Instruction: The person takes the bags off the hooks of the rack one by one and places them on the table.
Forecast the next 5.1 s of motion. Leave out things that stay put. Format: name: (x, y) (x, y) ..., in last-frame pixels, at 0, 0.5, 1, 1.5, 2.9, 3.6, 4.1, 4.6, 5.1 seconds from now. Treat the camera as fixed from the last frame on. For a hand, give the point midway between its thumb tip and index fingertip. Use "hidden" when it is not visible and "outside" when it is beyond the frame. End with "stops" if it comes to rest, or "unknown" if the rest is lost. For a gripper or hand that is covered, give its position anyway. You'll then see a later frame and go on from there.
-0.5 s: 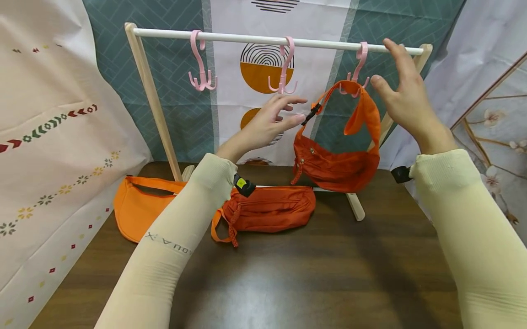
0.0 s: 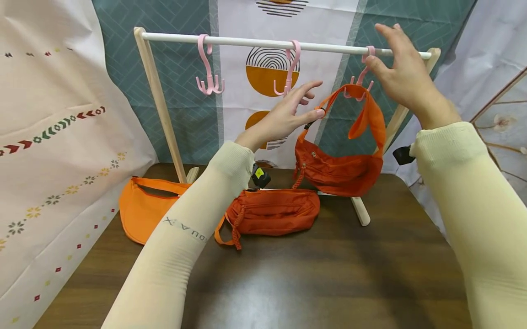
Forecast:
rust-orange waist bag with orange strap: (339, 172) (339, 172) (339, 172) (337, 166) (337, 178) (323, 179) (321, 185) (320, 186) (351, 164)
left hand: (321, 96) (328, 95) (331, 96) (327, 103) (349, 79) (340, 90) (338, 96) (324, 102) (279, 135)
right hand: (373, 39) (367, 42) (361, 48) (363, 50) (365, 51) (369, 57) (372, 129) (350, 172) (396, 118)

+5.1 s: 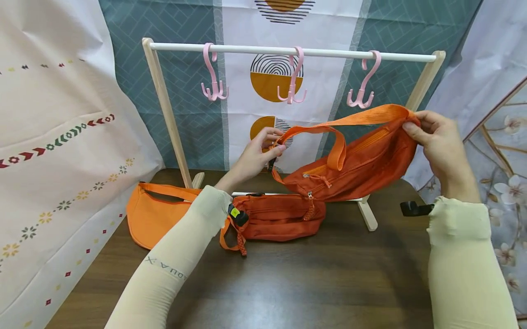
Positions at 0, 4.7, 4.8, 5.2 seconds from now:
rust-orange waist bag with orange strap: (356, 168) (392, 226) stops
left hand: (283, 140) (342, 212) (342, 212) (339, 204)

